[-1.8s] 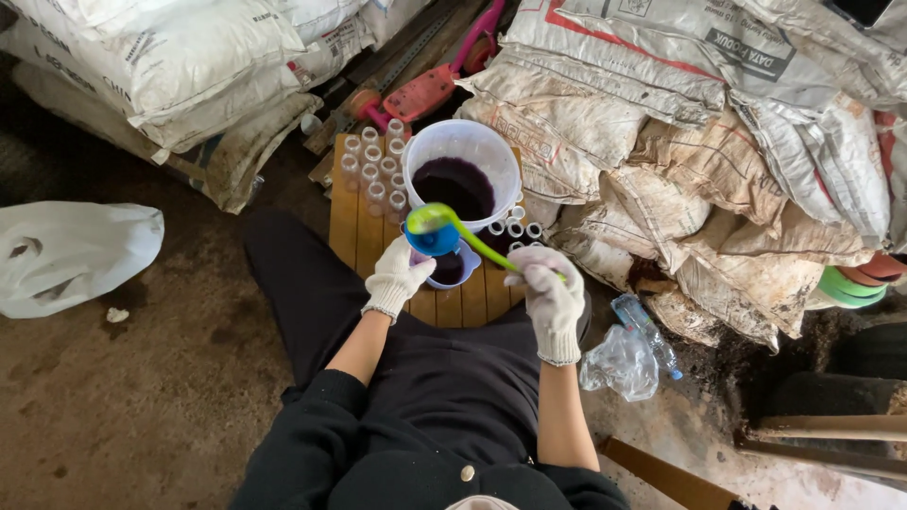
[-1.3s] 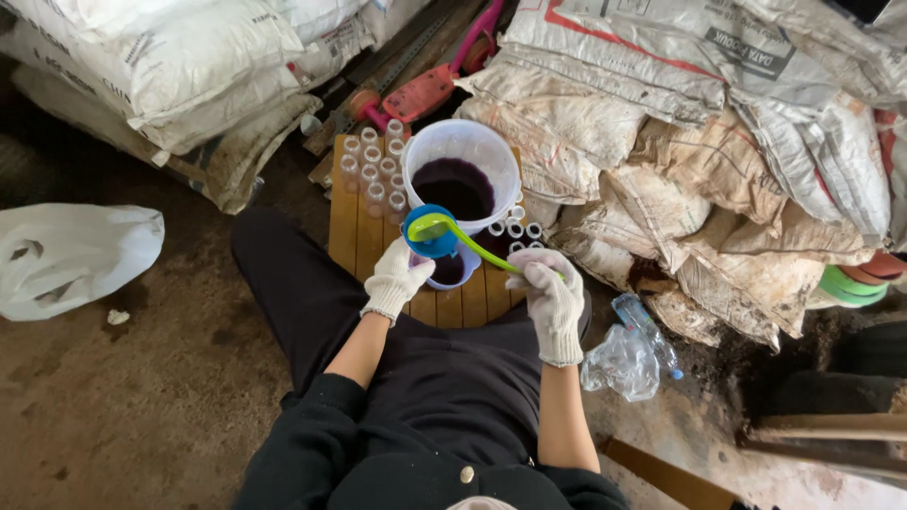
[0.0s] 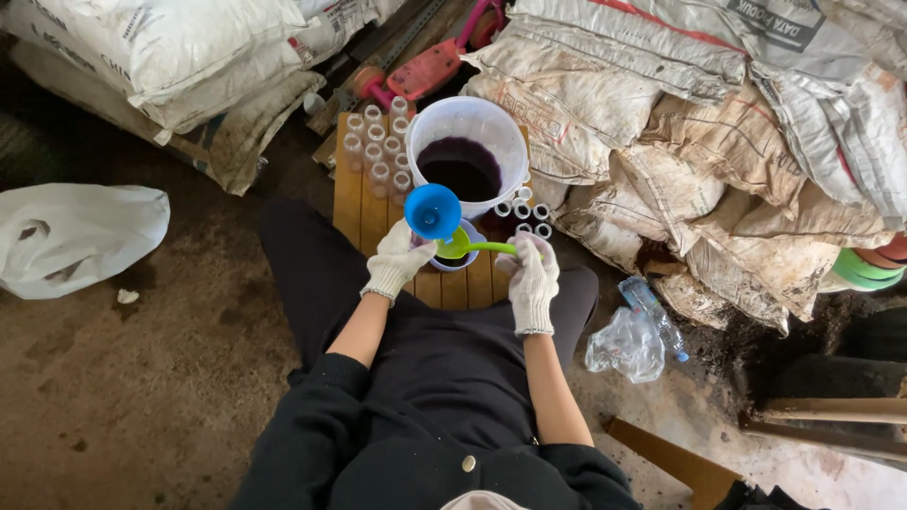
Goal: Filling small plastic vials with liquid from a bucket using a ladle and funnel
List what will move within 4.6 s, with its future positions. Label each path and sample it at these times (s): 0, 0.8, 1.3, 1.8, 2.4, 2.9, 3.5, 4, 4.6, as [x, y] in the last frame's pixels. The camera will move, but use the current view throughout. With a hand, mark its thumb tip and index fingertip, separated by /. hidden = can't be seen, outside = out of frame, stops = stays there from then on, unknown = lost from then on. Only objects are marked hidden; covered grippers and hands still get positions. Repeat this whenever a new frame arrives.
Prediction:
green plastic ladle: [479, 246] [468, 247] [481, 250] [492, 238] [472, 250] [481, 248] [482, 243] [478, 251] [469, 267]
right hand: [518, 237]/[524, 233] [473, 237]/[477, 233] [521, 243]/[525, 241] [538, 240]/[540, 239] [482, 266]/[480, 253] [525, 245]/[531, 239] [490, 253]/[488, 238] [479, 240]/[477, 236] [452, 267]/[453, 261]

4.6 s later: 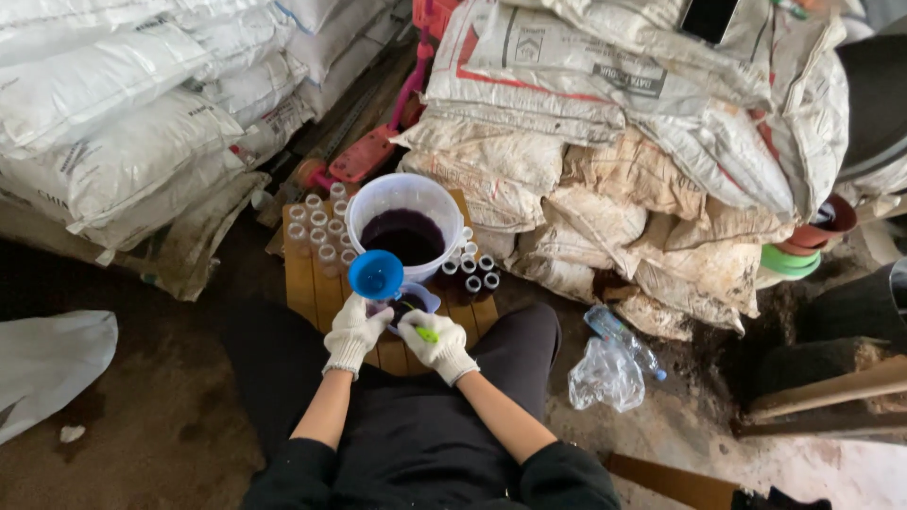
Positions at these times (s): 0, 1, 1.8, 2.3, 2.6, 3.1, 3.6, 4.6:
green plastic ladle: [419, 327] [434, 318] [427, 321] [426, 318] stops
right hand: [403, 330]/[404, 324] [425, 321]/[419, 312] [420, 330]/[415, 320] [418, 326]/[417, 311] [420, 322]/[419, 311] [433, 312]/[428, 305] [444, 307]/[439, 301] [426, 329]/[418, 321]

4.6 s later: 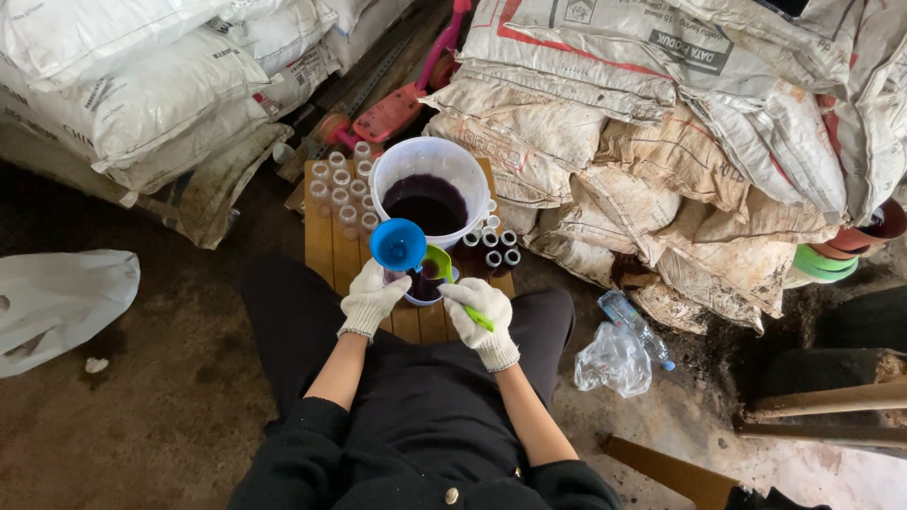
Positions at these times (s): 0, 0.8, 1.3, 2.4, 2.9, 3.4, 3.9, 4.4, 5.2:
green plastic ladle: [452, 286] [452, 289] [441, 295] [491, 265] [443, 244] [440, 251] [489, 241] [465, 279] [441, 286]
right hand: [446, 300]/[438, 292] [445, 300]/[437, 290] [438, 306]/[431, 295] [519, 267]/[507, 263] [454, 274]/[449, 251] [456, 286]/[445, 263] [516, 255]/[509, 244] [473, 272]/[473, 264] [447, 284]/[449, 273]

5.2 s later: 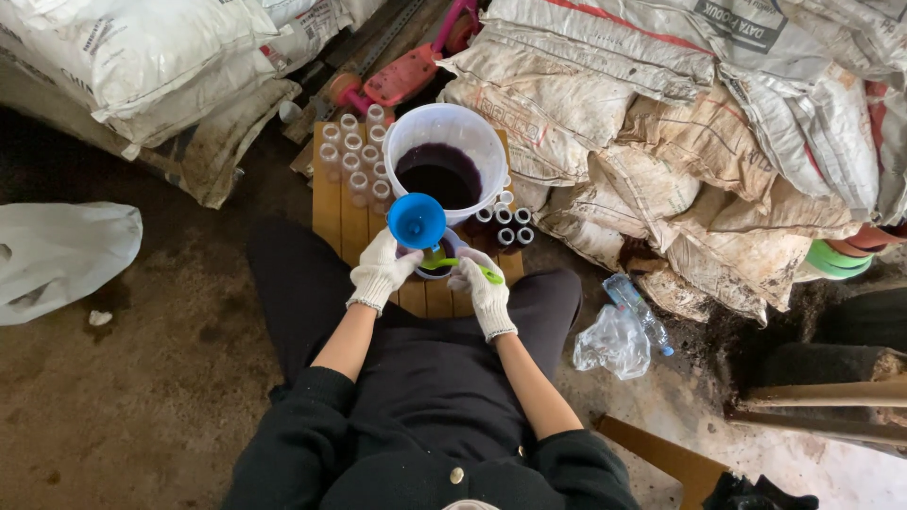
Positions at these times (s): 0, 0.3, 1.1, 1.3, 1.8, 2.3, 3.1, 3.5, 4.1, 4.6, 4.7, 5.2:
green plastic ladle: [452, 262] [450, 265] [463, 262] [464, 262] [457, 266] [456, 264] [461, 260] [451, 265] [466, 256] [526, 217] [526, 214] [478, 200]
right hand: [458, 261]/[461, 249] [456, 266]/[458, 253] [482, 253]/[482, 252] [487, 252]/[487, 256] [463, 255]/[467, 253] [469, 263]/[472, 253] [460, 281]/[458, 268] [450, 285]/[442, 271] [488, 244]/[490, 242] [569, 196]/[564, 199] [574, 189]/[567, 194] [515, 185]/[508, 184]

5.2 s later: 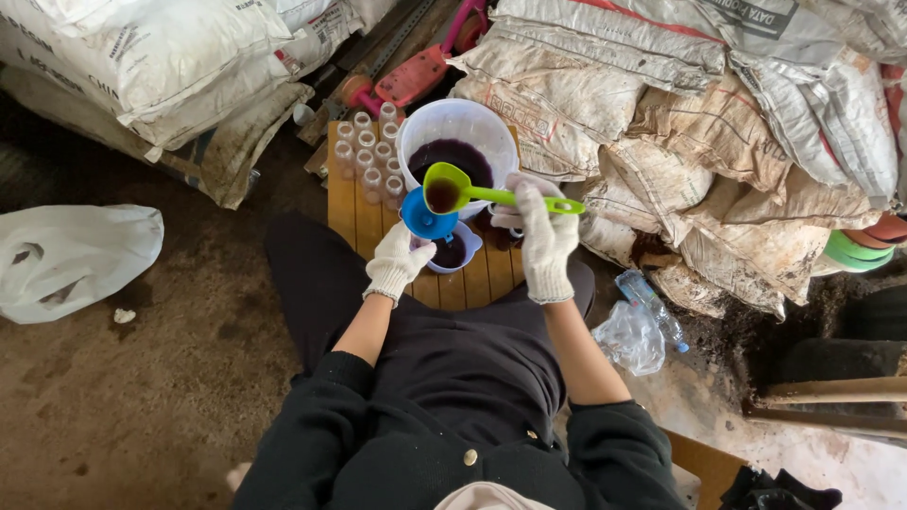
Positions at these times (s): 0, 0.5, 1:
right hand: [526, 180]/[518, 180] [499, 200]/[495, 190] [499, 220]/[493, 206]

